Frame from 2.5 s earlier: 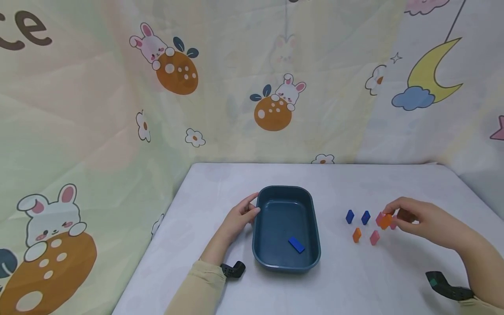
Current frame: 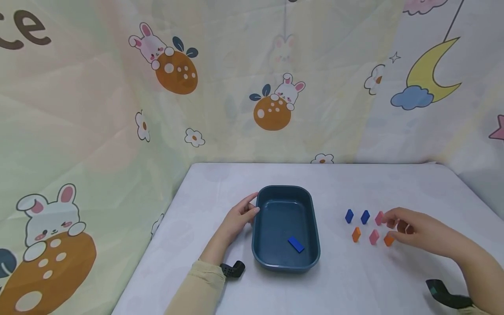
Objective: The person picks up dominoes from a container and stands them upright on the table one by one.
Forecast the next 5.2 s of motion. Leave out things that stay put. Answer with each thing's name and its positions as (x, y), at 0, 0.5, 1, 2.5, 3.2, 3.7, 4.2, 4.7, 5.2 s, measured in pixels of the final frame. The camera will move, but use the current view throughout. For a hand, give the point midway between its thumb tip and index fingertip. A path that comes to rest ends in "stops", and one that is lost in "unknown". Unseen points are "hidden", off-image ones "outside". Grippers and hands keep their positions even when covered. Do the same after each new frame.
blue domino: (295, 244) (295, 244) (295, 244) (286, 235) hidden hidden (277, 226) (274, 213) (287, 204)
right hand: (387, 232) (348, 217) (303, 217) (271, 221) (281, 236) (282, 237) (278, 227) (274, 213) (287, 203)

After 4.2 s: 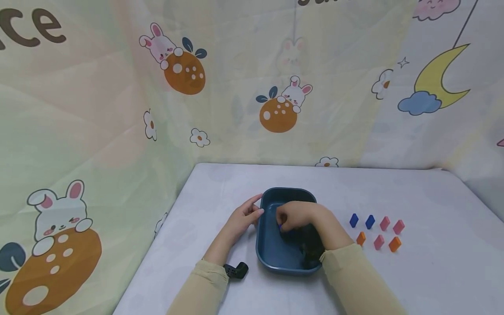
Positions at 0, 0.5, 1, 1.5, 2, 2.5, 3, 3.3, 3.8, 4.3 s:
blue domino: (281, 228) (279, 215) (292, 206) (332, 206) (376, 214) (412, 225) (419, 234) (416, 236) (412, 239) (410, 242)
right hand: (283, 229) (279, 215) (293, 205) (332, 206) (381, 214) (418, 224) (423, 232) (420, 235) (416, 239) (414, 241)

